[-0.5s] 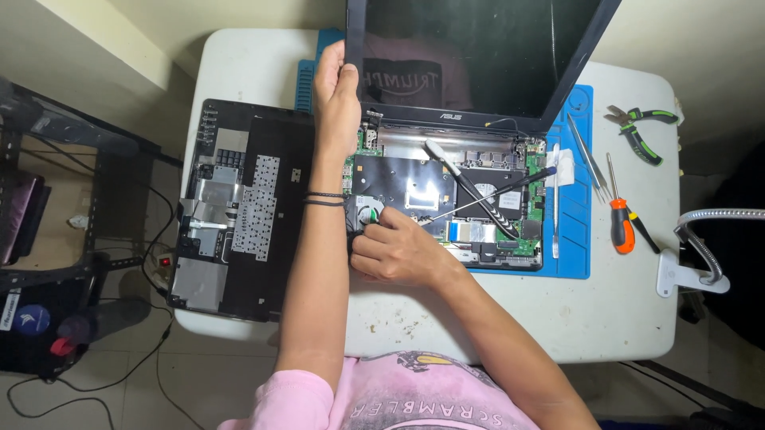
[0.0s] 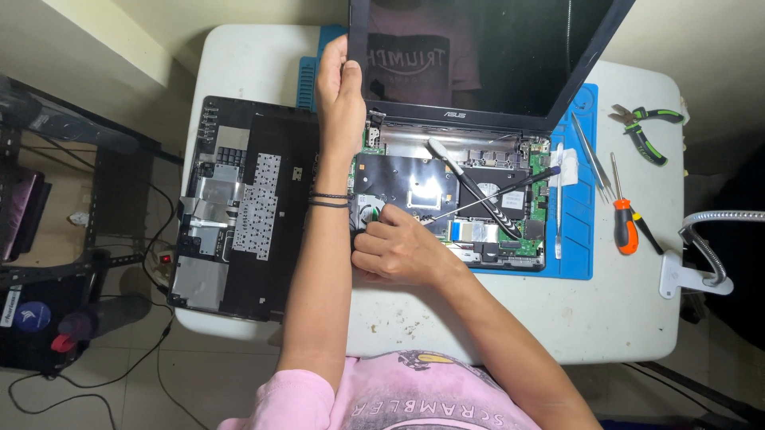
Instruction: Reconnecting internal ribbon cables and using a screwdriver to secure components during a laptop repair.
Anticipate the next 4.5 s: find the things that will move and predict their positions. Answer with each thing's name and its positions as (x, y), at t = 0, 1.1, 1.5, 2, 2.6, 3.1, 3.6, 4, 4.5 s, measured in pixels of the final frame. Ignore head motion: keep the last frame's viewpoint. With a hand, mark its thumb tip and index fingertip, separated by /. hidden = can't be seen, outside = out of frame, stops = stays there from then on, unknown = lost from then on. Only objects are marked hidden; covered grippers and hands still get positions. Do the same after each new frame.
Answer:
black ASUS laptop screen lid: (476, 57) (465, 60) (466, 60) (469, 60) (464, 64) (462, 65) (472, 65) (465, 68) (468, 71)
left hand: (349, 64)/(361, 39) (348, 67)/(358, 43) (348, 69)/(357, 47) (351, 66)/(350, 71) (353, 52)/(352, 70) (355, 55)/(363, 60) (355, 57)/(361, 63) stops
right hand: (356, 247)/(374, 259) (358, 245)/(377, 259) (368, 204)/(363, 182) (368, 163)/(367, 134) (381, 164)/(367, 143) (409, 161)/(369, 142) (413, 158)/(373, 136) (435, 157)/(389, 135) (422, 157)/(376, 139)

